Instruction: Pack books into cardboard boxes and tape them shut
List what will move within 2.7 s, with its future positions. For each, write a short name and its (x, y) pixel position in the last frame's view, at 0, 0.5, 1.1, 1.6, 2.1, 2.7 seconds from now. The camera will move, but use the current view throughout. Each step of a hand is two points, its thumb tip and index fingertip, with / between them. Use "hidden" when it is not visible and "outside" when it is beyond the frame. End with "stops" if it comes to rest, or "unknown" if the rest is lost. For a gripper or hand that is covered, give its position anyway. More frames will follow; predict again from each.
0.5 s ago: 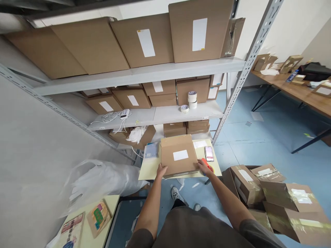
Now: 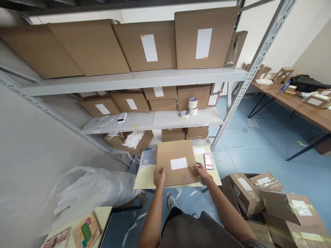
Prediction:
brown cardboard box with white labels: (177, 163) (178, 155) (178, 154) (177, 159) stops
left hand: (163, 168)/(157, 168) (170, 170)/(163, 163) (165, 155)/(164, 150) (168, 168)/(163, 158) (166, 168)/(162, 167) (166, 168)/(162, 167)
right hand: (194, 166)/(194, 164) (196, 173)/(196, 162) (190, 159)/(187, 152) (189, 162)/(190, 152) (195, 162)/(195, 150) (184, 149)/(182, 144)

